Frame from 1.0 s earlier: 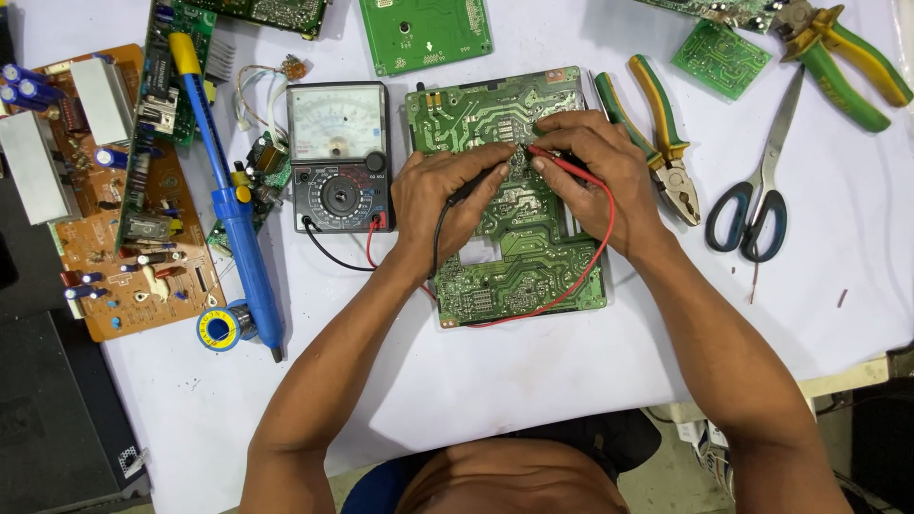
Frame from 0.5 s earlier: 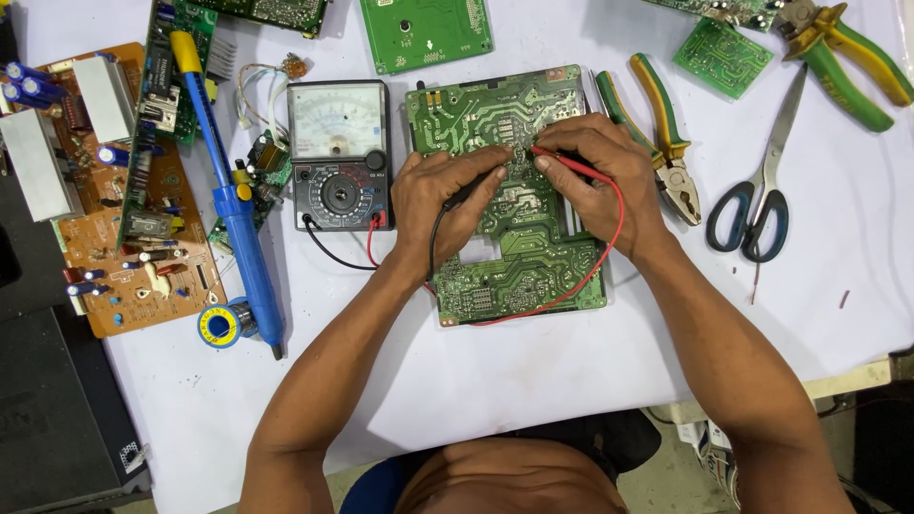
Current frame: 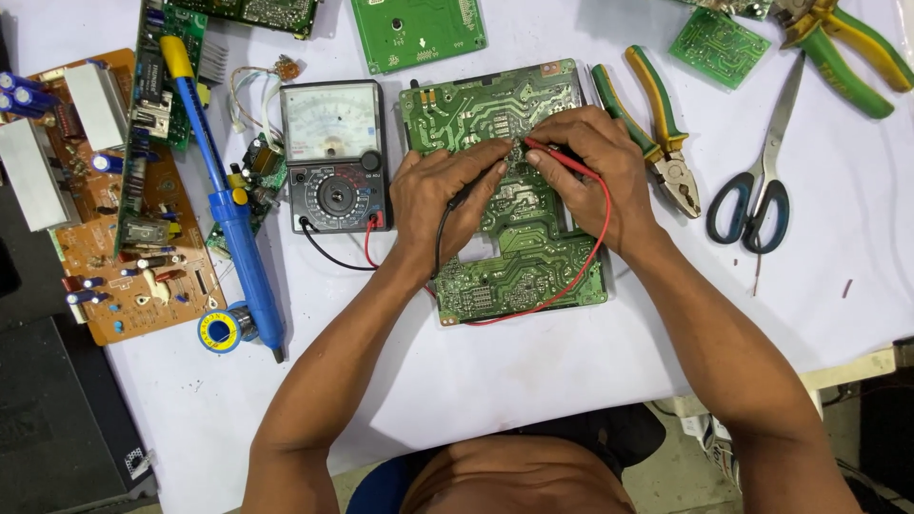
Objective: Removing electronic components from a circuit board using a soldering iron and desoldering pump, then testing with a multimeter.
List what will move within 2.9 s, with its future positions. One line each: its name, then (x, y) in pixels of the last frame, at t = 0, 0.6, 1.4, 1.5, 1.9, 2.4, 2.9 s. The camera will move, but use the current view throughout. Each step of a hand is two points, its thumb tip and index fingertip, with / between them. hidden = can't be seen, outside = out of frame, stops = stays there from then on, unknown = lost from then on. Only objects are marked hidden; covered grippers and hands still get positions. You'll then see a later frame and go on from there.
red multimeter probe: (557, 157) (560, 164) (569, 179) (567, 188) (570, 186) (573, 182) (575, 178)
black multimeter probe: (474, 181) (464, 194) (462, 197) (461, 197) (467, 203) stops
left hand: (505, 158)/(511, 149) (501, 174)/(507, 163) (504, 182)/(507, 173) (500, 181)/(506, 171) (510, 187)/(515, 174) stops
right hand: (528, 151)/(529, 136) (532, 159)/(532, 146) (536, 177)/(538, 170) (533, 189)/(533, 180) (537, 187)/(536, 180) (537, 182)/(538, 176) (540, 177)/(541, 171)

